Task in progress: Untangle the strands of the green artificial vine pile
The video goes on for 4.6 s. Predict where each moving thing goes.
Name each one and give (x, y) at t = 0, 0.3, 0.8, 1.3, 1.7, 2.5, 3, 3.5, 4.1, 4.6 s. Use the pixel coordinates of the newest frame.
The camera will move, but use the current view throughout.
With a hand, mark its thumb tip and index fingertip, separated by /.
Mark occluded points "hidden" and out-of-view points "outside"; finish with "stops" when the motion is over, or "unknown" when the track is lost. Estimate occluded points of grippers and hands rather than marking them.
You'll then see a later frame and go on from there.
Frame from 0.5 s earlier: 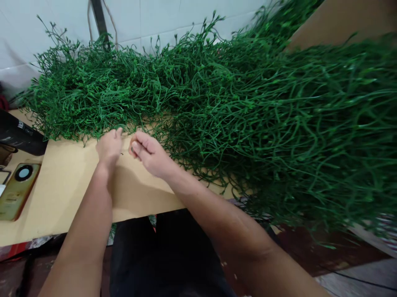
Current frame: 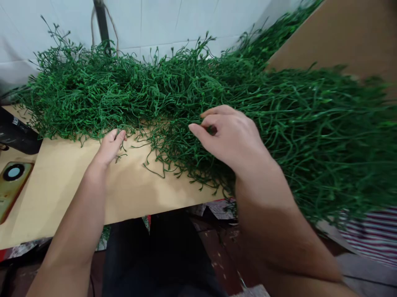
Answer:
green artificial vine sprig: (122, 147) (123, 145) (125, 145) (128, 145) (131, 145) (120, 146) (121, 147) (126, 148) (120, 146) (128, 145)
left hand: (124, 131)/(125, 140) (124, 124)/(125, 139) (129, 128)/(126, 138) (131, 131)/(126, 136) (131, 133)/(128, 137) (119, 125)/(119, 134) (122, 128)/(122, 134) (125, 129)/(125, 136) (117, 125)/(118, 134) (130, 126)/(127, 133)
right hand: (189, 125)/(197, 134) (156, 130)/(155, 129) (130, 136)/(140, 140) (126, 141)/(139, 143) (129, 135)/(138, 138) (131, 135)/(137, 141) (136, 128)/(138, 136) (136, 135)/(142, 141) (152, 123)/(158, 126) (134, 138)/(139, 142)

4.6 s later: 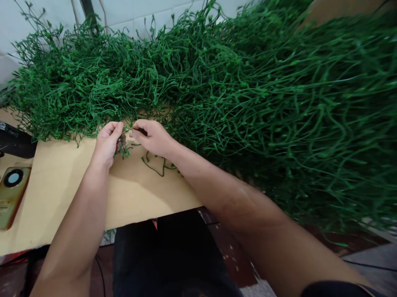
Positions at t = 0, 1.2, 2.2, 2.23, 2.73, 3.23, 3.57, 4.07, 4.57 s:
green artificial vine sprig: (123, 144) (114, 145) (133, 141) (133, 141) (137, 140) (140, 136) (198, 191) (185, 140) hidden
left hand: (124, 121)/(121, 130) (112, 122)/(110, 130) (135, 127)/(133, 136) (136, 126)/(134, 138) (138, 128)/(136, 140) (143, 129)/(133, 147) (196, 173)/(171, 187) (199, 144)/(191, 150) (210, 127)/(209, 137)
right hand: (129, 134)/(135, 139) (137, 137)/(143, 141) (136, 117)/(144, 128) (136, 117)/(144, 129) (138, 121)/(143, 129) (131, 123)/(146, 129) (148, 105)/(156, 114) (133, 113)/(140, 121) (105, 199)/(109, 204)

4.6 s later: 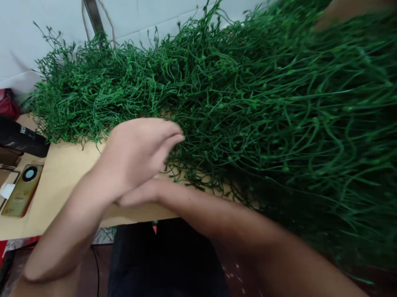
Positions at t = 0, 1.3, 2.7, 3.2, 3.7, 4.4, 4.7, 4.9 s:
long branching green vine strand: hidden (110, 166) (113, 156) (115, 157) (115, 159) (101, 151) (103, 156) (107, 157)
left hand: (185, 140)/(184, 149) (118, 151)/(119, 155) (116, 140)/(110, 138) (119, 142)/(112, 141) (122, 143)/(117, 146) (97, 132)/(95, 139) (103, 135)/(97, 140) (109, 136)/(104, 141)
right hand: (98, 198)/(100, 202) (127, 137)/(130, 122) (122, 146)/(121, 139) (120, 149)/(124, 146) (123, 145)/(125, 150) (107, 191)/(108, 195) (119, 153)/(131, 159) (123, 145)/(132, 151)

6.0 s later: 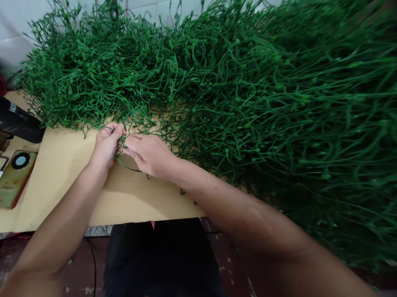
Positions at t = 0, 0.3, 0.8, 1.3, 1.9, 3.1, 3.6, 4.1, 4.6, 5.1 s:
long branching green vine strand: (120, 152) (121, 151) (118, 147) (115, 149) (120, 151) (124, 152) (124, 155) (112, 177) (112, 156) (103, 156)
left hand: (123, 125)/(123, 134) (122, 125)/(121, 133) (116, 122)/(114, 130) (113, 121)/(110, 130) (121, 123)/(118, 132) (133, 132)/(123, 142) (137, 130)/(129, 142) (134, 130)/(128, 142) (104, 118)/(106, 128) (110, 120)/(106, 133)
right hand: (124, 151)/(128, 154) (125, 153)/(132, 159) (129, 148)/(139, 152) (131, 142)/(143, 149) (127, 141)/(133, 153) (130, 141)/(132, 133) (131, 144)/(132, 142) (128, 149)/(128, 148) (113, 184)/(119, 186) (162, 110)/(165, 116)

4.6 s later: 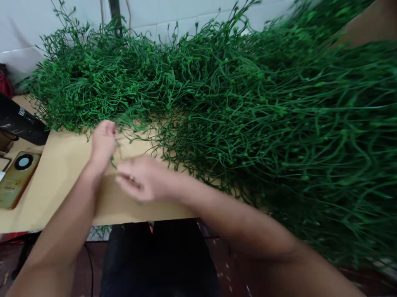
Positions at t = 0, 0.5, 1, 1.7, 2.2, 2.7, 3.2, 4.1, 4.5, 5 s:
long branching green vine strand: (114, 158) (106, 158) (116, 157) (108, 155) (119, 156) (116, 158) (104, 155) (106, 156) (108, 156) (123, 154)
left hand: (108, 123)/(109, 132) (114, 125)/(110, 137) (125, 134)/(120, 144) (105, 128)/(105, 136) (125, 135)/(122, 146) (114, 130)/(113, 139) (106, 124)/(106, 135) (113, 124)/(110, 138) (118, 125)/(115, 138) (141, 137)/(132, 137)
right hand: (115, 184)/(120, 186) (163, 118)/(165, 123) (138, 139)/(137, 139) (141, 141)/(140, 146) (134, 143)/(134, 138) (137, 146)/(139, 156) (155, 121)/(161, 132) (162, 124)/(160, 126) (156, 125)/(154, 130) (147, 132)/(142, 133)

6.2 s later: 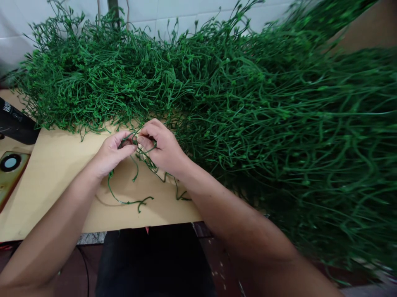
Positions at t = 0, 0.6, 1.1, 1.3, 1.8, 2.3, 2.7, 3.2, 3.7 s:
long branching green vine strand: (120, 162) (120, 163) (121, 162) (121, 161) (120, 160) (106, 158) (114, 161) (105, 157) (119, 161)
left hand: (138, 148)/(136, 144) (134, 145)/(131, 145) (146, 152)/(134, 147) (142, 146)/(136, 145) (135, 143)/(130, 145) (120, 134)/(113, 137) (134, 142)/(128, 146) (111, 132)/(112, 136) (131, 138)/(126, 136)
right hand: (139, 138)/(141, 145) (140, 137)/(141, 138) (140, 145)/(134, 144) (144, 140)/(138, 139) (140, 141)/(145, 149) (153, 129)/(155, 134) (131, 146)/(136, 151) (135, 150)/(144, 158) (134, 142)/(139, 131)

